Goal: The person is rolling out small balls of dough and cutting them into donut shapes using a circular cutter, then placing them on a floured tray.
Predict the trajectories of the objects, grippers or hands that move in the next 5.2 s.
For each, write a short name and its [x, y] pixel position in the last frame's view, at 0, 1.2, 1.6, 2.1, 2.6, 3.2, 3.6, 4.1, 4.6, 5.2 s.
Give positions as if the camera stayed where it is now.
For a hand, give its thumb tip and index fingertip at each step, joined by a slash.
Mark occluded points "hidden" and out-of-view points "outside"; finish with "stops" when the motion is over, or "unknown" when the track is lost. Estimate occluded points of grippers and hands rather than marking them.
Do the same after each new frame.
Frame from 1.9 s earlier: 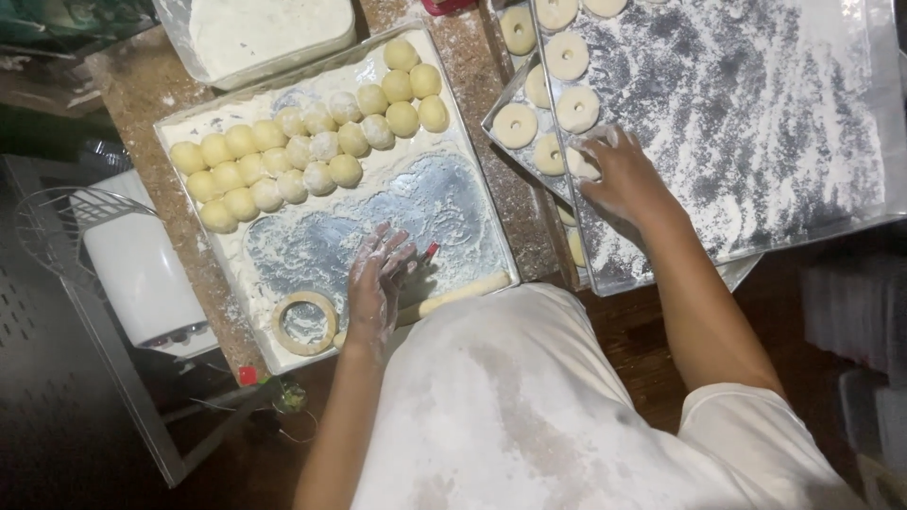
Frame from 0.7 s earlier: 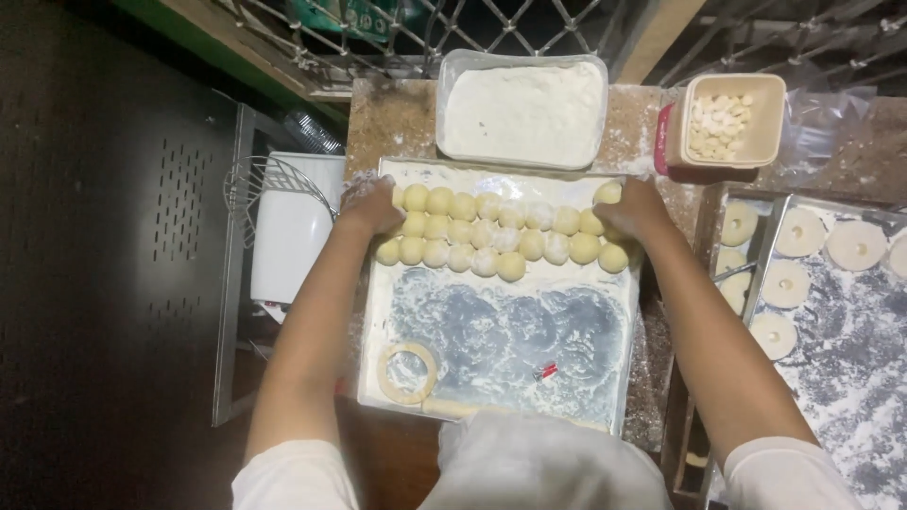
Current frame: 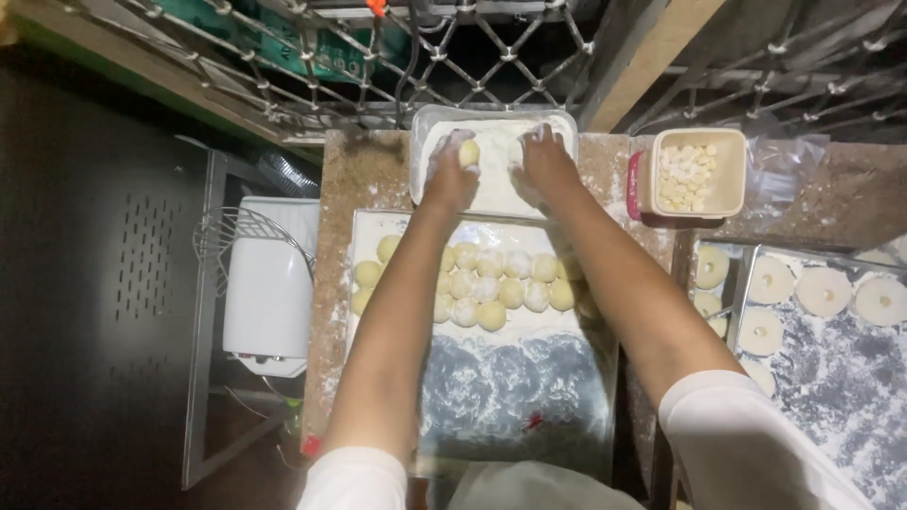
piece of pale dough: [468, 153] [490, 174] [460, 342] [459, 379] [459, 379] [459, 379] [459, 379] [459, 379] [459, 379] [448, 396]
piece of pale dough: hidden [523, 175] [539, 351] hidden hidden hidden hidden [527, 375] stops
piece of pale dough: [390, 249] [390, 249] [390, 249] [395, 254] [439, 224] [499, 182] [518, 185] [496, 170] [398, 373] [404, 389]
left hand: [476, 181]/[474, 144] [511, 196]/[493, 171] [478, 349]/[469, 322] [406, 264]/[390, 240] [637, 315]/[642, 283] [503, 169]/[494, 176] [530, 200]/[526, 182] [520, 179]/[513, 172] [415, 400]/[415, 368] [403, 425]/[399, 376]
right hand: [518, 172]/[525, 142] [510, 200]/[518, 172] [529, 360]/[533, 338] [509, 346]/[513, 312] [502, 326]/[495, 300] [496, 366]/[477, 330] [583, 424]/[577, 388] [564, 485]/[570, 444] [482, 466]/[485, 431] [458, 416]/[442, 393]

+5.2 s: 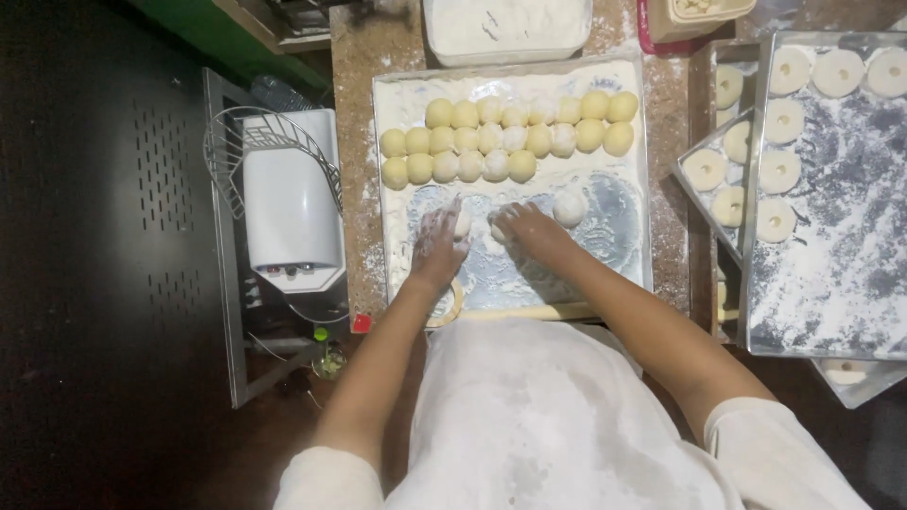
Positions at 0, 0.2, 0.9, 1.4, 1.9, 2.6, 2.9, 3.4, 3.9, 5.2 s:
piece of pale dough: [502, 228] [500, 226] [519, 225] stops
piece of pale dough: [570, 208] [570, 208] [563, 222] [571, 221] [571, 221] [577, 223] [579, 228] [582, 227] [582, 227] [569, 226]
wooden rolling pin: [522, 313] [522, 313] [522, 313] [522, 313] [522, 313] [522, 313] [522, 313] [522, 313] [536, 308] [531, 277]
left hand: [468, 247]/[457, 204] [457, 244]/[468, 211] [510, 237]/[526, 215] [498, 238]/[499, 195] [453, 240]/[465, 217] [483, 245]/[490, 206] [522, 240]/[537, 218] [487, 239]/[493, 201] [462, 250]/[473, 223] [477, 265]/[462, 278]
right hand: [515, 240]/[498, 222] [521, 232]/[502, 207] [572, 231]/[567, 218] [587, 262]/[580, 238] [576, 207]/[572, 199] [598, 245]/[586, 214] [590, 249]/[582, 219] [589, 252]/[589, 204] [604, 325]/[602, 300] [577, 248]/[569, 215]

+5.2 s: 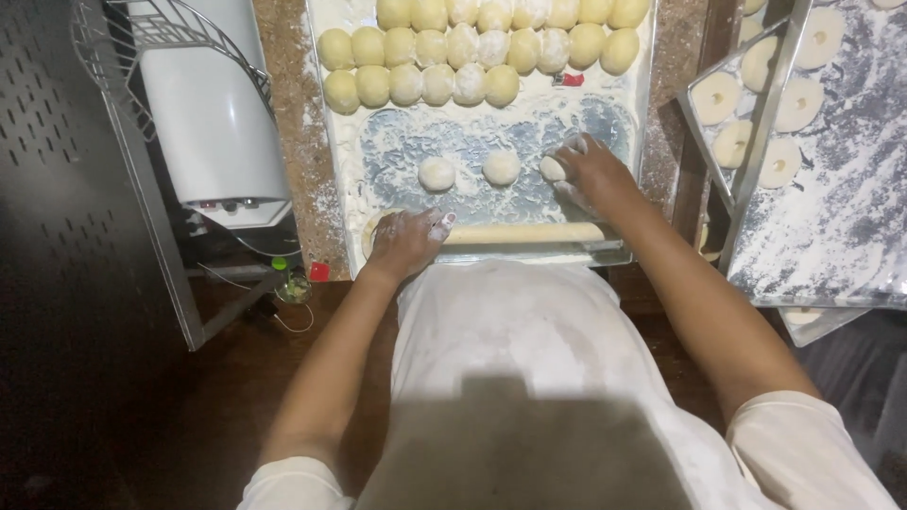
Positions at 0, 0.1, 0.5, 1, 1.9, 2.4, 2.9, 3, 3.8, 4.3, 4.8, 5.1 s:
piece of pale dough: [554, 167] [555, 166] [555, 170] [556, 168] [561, 149] [564, 137] stops
piece of pale dough: [437, 173] [437, 173] [437, 173] [437, 173] [437, 173] [437, 173] [437, 173] [437, 173] [437, 173] [437, 173] [450, 169] [455, 172]
wooden rolling pin: [510, 234] [507, 227] [503, 227] [507, 225] [510, 162] [516, 138] [522, 123] [518, 147] [517, 182] [516, 186] [505, 200] [505, 200]
left hand: [448, 221]/[432, 232] [445, 214]/[429, 228] [439, 207]/[422, 219] [438, 203]/[420, 218] [456, 161]/[444, 105] [485, 117]/[436, 65] unknown
right hand: [562, 195]/[555, 155] [563, 192]/[554, 155] [573, 196]/[564, 154] [563, 191]/[567, 151] [564, 145]/[580, 108] [597, 75]/[620, 56] [583, 83]/[604, 76] [564, 98]/[616, 64] [558, 178]/[606, 148] [559, 199]/[607, 172] [523, 185]/[518, 147] [532, 170]/[516, 146]

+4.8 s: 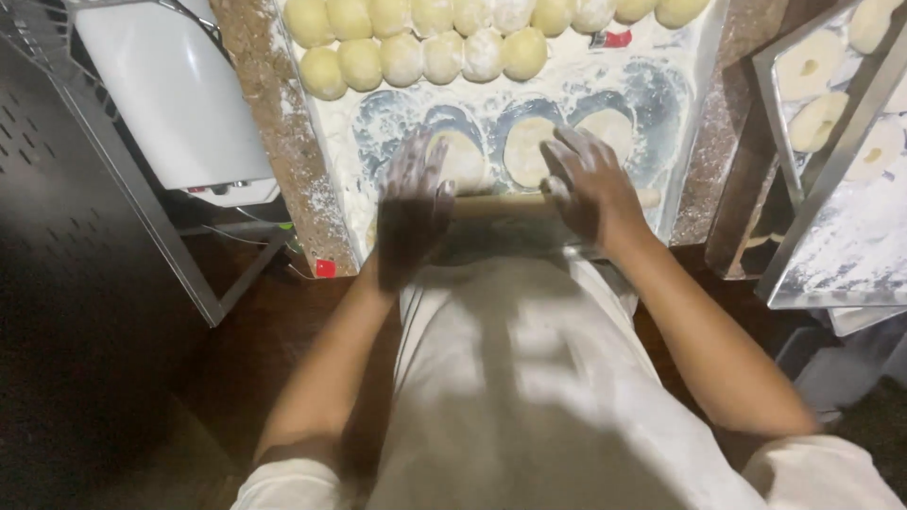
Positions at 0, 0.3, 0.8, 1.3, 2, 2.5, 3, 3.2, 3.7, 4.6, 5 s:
piece of pale dough: [607, 135] [607, 135] [607, 135] [587, 165] [591, 156] stops
piece of pale dough: [458, 159] [463, 171] [444, 165] [430, 161] [446, 162] [446, 162] [446, 162] [446, 162] [446, 162] [431, 198] [432, 157]
wooden rolling pin: [527, 203] [527, 203] [527, 203] [534, 210] [523, 188] [521, 146] [524, 193] [531, 156] [509, 219] [514, 254] [517, 239]
beige ring cutter: [400, 242] [400, 242] [400, 242] [400, 242] [400, 242] [400, 242] [400, 242] [400, 242] [399, 241] [427, 191] [427, 146]
left hand: [452, 192]/[448, 151] [474, 185]/[434, 146] [437, 173]/[439, 144] [465, 200]/[463, 165] [449, 205]/[457, 182] [488, 151]/[440, 73] [496, 223]/[461, 141] [499, 180]/[456, 99] [428, 294]/[389, 224] [457, 217]/[404, 174] [469, 171]/[413, 156]
right hand: [545, 194]/[540, 145] [556, 163]/[537, 135] [527, 164]/[530, 138] [587, 169]/[599, 144] [608, 166]/[623, 126] [567, 142]/[634, 78] [559, 205]/[623, 145] [564, 185]/[629, 122] [577, 248]/[589, 228] [581, 247]/[604, 240] [589, 240]/[610, 226]

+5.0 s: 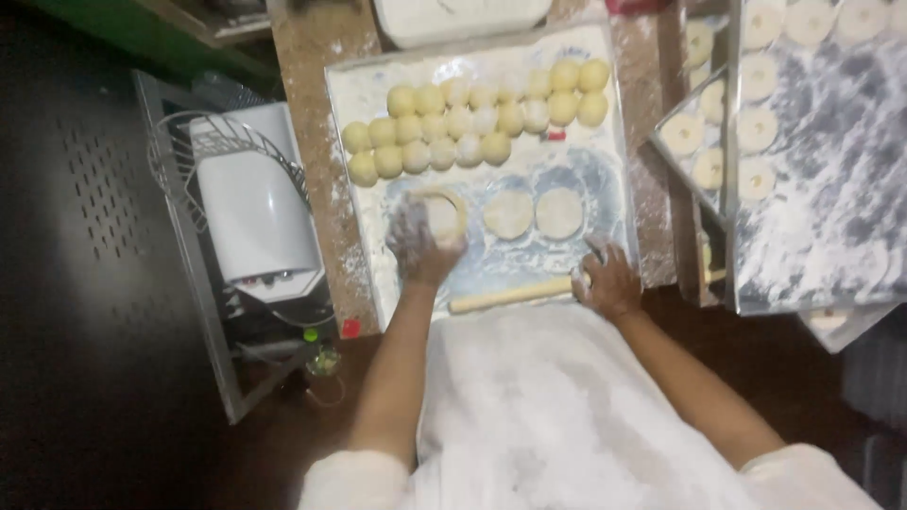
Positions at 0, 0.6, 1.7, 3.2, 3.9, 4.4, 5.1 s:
piece of pale dough: [507, 213] [507, 213] [507, 213] [496, 222] [485, 199] [499, 242] [503, 219]
piece of pale dough: [438, 217] [435, 232] [415, 212] stops
beige ring cutter: [435, 218] [437, 233] [416, 215] [493, 225] [482, 204] [495, 242] [495, 222]
left hand: [466, 224]/[424, 206] [460, 235]/[413, 210] [456, 233]/[404, 208] [508, 248]/[487, 198] [503, 238]/[485, 203] [511, 237]/[492, 201] [510, 246]/[491, 204]
right hand: [572, 279]/[587, 267] [619, 246]/[649, 226] [587, 282]/[596, 265] [585, 273]/[592, 264] [584, 290]/[595, 271] [579, 290]/[589, 273] [580, 277]/[588, 268]

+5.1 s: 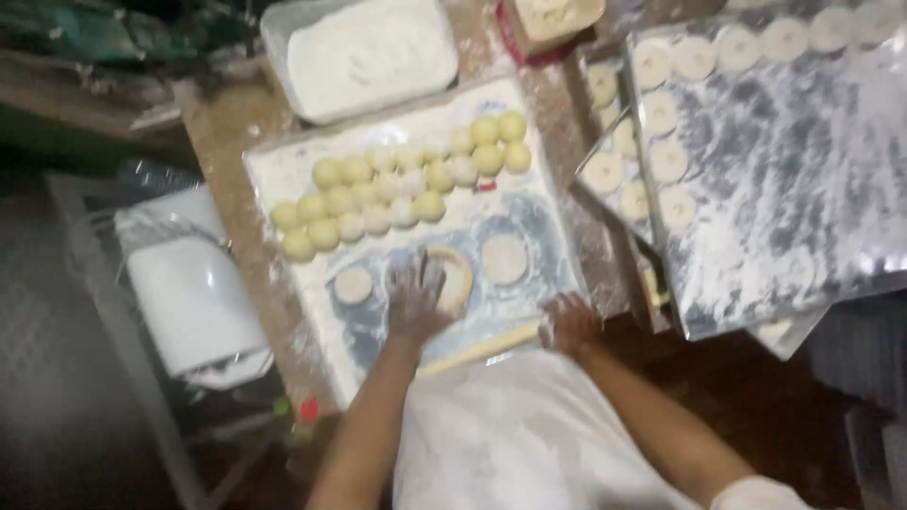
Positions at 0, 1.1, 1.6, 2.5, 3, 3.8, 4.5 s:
piece of pale dough: [446, 282] [445, 276] [419, 267] stops
piece of pale dough: [503, 259] [503, 259] [494, 245] [500, 231] [504, 265] [527, 243] [517, 248]
wooden rolling pin: [482, 348] [481, 347] [496, 343] [493, 347] [493, 359] [502, 346] [496, 352]
beige ring cutter: [442, 280] [442, 276] [491, 245] [498, 235] [503, 266] [525, 243] [515, 251]
left hand: [459, 307]/[431, 269] [463, 304]/[432, 271] [515, 289]/[499, 247] [529, 260]/[513, 222] [521, 282]/[510, 238] [519, 295]/[527, 249] [534, 286]/[525, 234]

